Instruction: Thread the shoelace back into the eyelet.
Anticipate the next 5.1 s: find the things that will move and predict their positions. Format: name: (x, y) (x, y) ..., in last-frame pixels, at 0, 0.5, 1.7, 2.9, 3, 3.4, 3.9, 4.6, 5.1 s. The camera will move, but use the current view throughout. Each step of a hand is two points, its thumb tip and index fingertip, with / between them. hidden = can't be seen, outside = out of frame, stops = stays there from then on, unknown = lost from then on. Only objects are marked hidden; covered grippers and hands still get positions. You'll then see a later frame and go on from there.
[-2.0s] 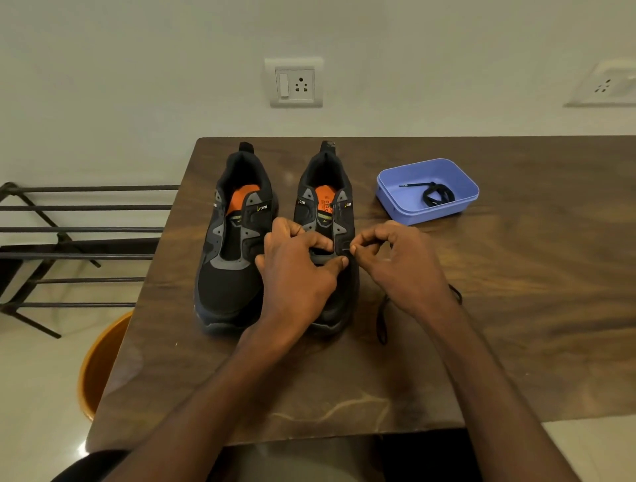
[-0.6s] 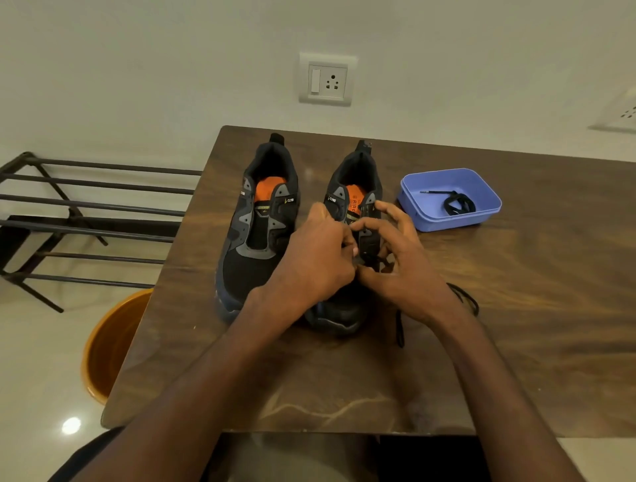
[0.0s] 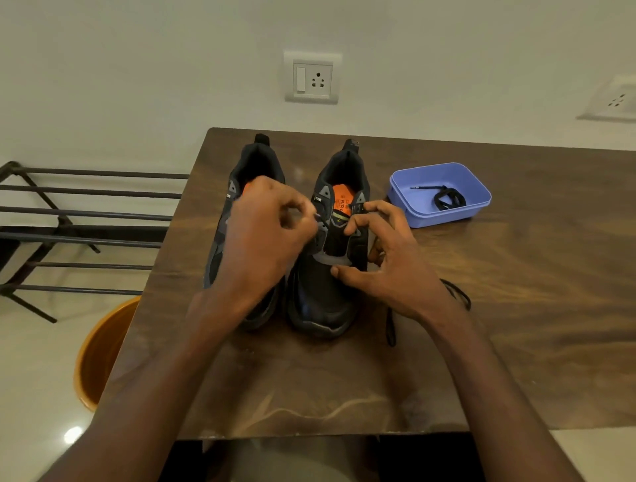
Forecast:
black shoelace: (453, 291) (450, 298) (444, 299) stops
left hand: (313, 212)/(312, 211) (317, 209)/(318, 205) (320, 225)/(312, 232) (298, 252)/(334, 211) (300, 252)/(336, 226) (302, 244)/(325, 232) (301, 247)/(328, 226) (303, 245)/(324, 239) (318, 246)/(318, 246)
right hand: (334, 274)/(345, 233) (342, 228)/(327, 219) (335, 246)/(330, 239) (334, 248)/(325, 244) (334, 246)/(324, 241) (328, 241)/(321, 234) (337, 242)/(325, 232) (340, 252)/(328, 248) (341, 239)/(324, 233)

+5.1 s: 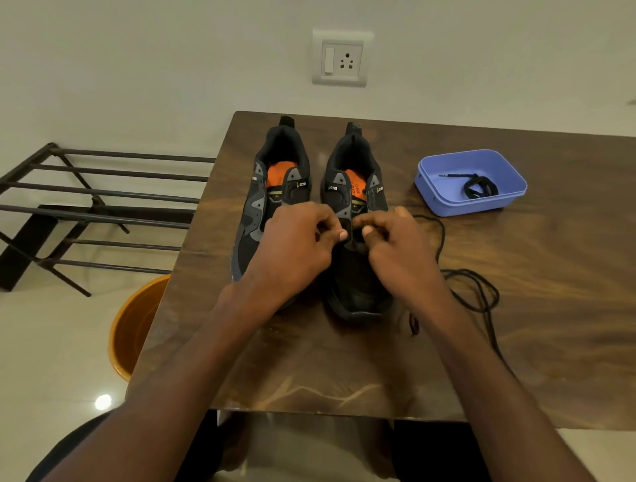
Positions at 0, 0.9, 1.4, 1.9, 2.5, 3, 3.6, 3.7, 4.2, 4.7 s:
black shoelace: (471, 286) (485, 284) (468, 277) (402, 316) (460, 277) (345, 219) (428, 299) (424, 275) (285, 57) (298, 370)
left hand: (344, 230)/(344, 230) (293, 145)/(304, 157) (314, 168)/(324, 177) (327, 198)/(328, 204) (322, 213)/(328, 214) (324, 227)/(304, 220) (358, 194)/(331, 228) (338, 141)/(347, 180) (328, 94)/(323, 18) (339, 212)/(312, 126)
right hand: (367, 224)/(350, 217) (332, 266)/(351, 199) (332, 266)/(351, 198) (333, 266)/(352, 197) (332, 267)/(350, 201) (349, 243)/(370, 195) (374, 208)/(363, 238) (390, 176)/(362, 192) (401, 149)/(377, 136) (371, 234)/(373, 238)

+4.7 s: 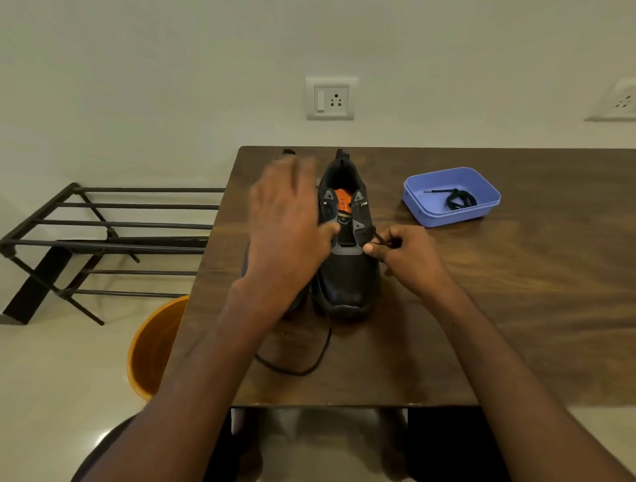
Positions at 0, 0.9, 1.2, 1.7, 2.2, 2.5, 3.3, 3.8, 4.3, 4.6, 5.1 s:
black shoelace: (310, 368) (383, 241) (378, 221) (342, 227) (345, 224) (343, 233) (308, 366) stops
left hand: (337, 226)/(311, 159) (339, 212)/(331, 203) (346, 223)/(352, 212) (339, 206)/(330, 207) (336, 231)/(326, 222) (342, 230)/(326, 225) (339, 232)/(331, 241) (339, 234)/(333, 237) (328, 238)/(334, 233) (331, 237)/(334, 237) (331, 233)/(335, 232)
right hand: (366, 245)/(368, 248) (394, 198)/(376, 200) (416, 196)/(401, 197) (355, 228)/(348, 223) (362, 223)/(354, 214) (355, 231)/(352, 221) (346, 239)/(346, 234) (343, 240)/(340, 235) (343, 238)/(338, 234) (344, 239)/(343, 226) (345, 239)/(345, 223)

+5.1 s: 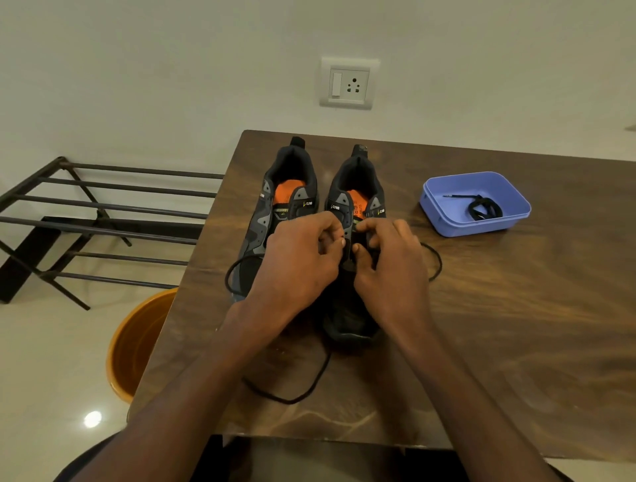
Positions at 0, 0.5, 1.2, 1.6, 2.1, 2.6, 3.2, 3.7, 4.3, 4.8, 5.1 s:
black shoelace: (308, 392) (306, 392) (308, 298) (311, 386) (309, 389) (302, 394) (292, 403) (318, 383) (412, 246) (411, 297) (416, 297)
black shoe with orange insole: (353, 254) (353, 252) (352, 250) (353, 252) (353, 253) (347, 249) (350, 251) (367, 259) stops
left hand: (340, 238)/(345, 239) (328, 240)/(333, 233) (290, 170)/(308, 182) (319, 231)/(341, 223) (328, 228)/(347, 212) (314, 227)/(322, 221) (310, 224)/(321, 208) (338, 229)/(355, 215) (388, 224)/(390, 189) (400, 244)/(396, 195) (370, 224)/(380, 233)
right hand: (355, 246)/(357, 228) (339, 259)/(361, 220) (339, 262)/(363, 215) (339, 267)/(362, 217) (341, 266)/(357, 230) (313, 271)/(323, 259) (333, 271)/(336, 266) (371, 264)/(373, 248) (433, 194)/(428, 210) (427, 197)/(413, 211) (447, 189)/(430, 202)

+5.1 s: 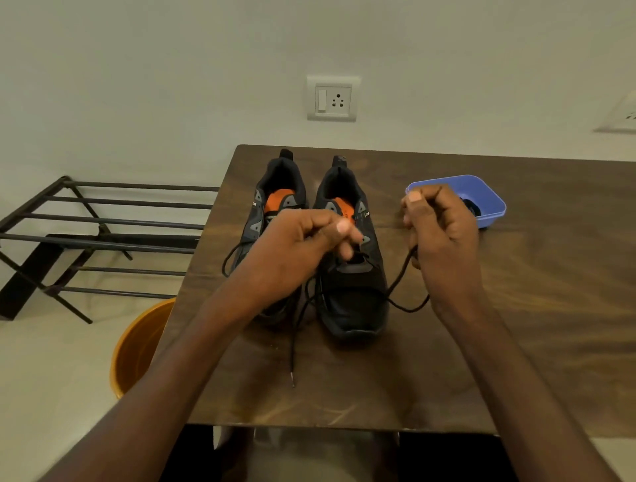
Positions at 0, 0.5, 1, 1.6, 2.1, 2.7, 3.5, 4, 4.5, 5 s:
black shoelace: (392, 288) (370, 232) (367, 236) (360, 240) (350, 226) (231, 266) (229, 265) (225, 256) (226, 266) (230, 265)
left hand: (347, 224)/(358, 233) (310, 209)/(312, 214) (354, 254)/(361, 236) (353, 248)/(361, 233) (327, 227)/(331, 238) (345, 239)/(354, 241) (349, 237)/(356, 224) (345, 246)/(357, 238) (347, 247)/(355, 241) (344, 246)/(351, 256)
right hand: (414, 191)/(400, 203) (394, 209)/(383, 235) (383, 219)/(375, 221) (381, 227)/(375, 229) (386, 225)/(383, 230) (371, 227)/(371, 219) (363, 230)/(369, 236) (360, 228)/(365, 239) (357, 229)/(365, 243) (355, 229)/(363, 249)

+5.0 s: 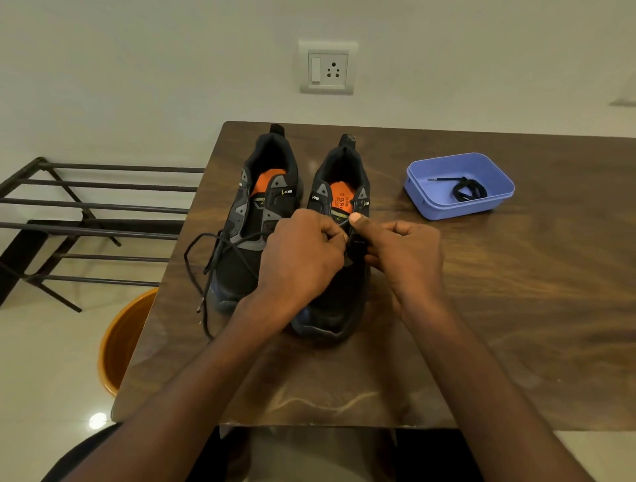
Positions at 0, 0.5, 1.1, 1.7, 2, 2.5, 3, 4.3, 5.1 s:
black shoelace: (214, 253) (208, 249) (377, 232) (327, 242) (382, 222) (365, 231) (345, 243) (368, 236) (326, 242)
left hand: (340, 231)/(348, 242) (301, 212)/(311, 204) (307, 229)/(313, 214) (311, 232)/(314, 223) (306, 231)/(312, 229) (305, 230)/(306, 231) (305, 233)/(306, 234) (305, 231)/(304, 230) (302, 170)/(320, 194)
right hand: (352, 212)/(361, 235) (349, 236)/(349, 235) (395, 202)/(405, 192) (347, 244)/(347, 240) (439, 201)/(428, 204) (376, 227)/(368, 225) (355, 237)/(349, 232) (370, 221)/(376, 210) (334, 220)/(325, 206)

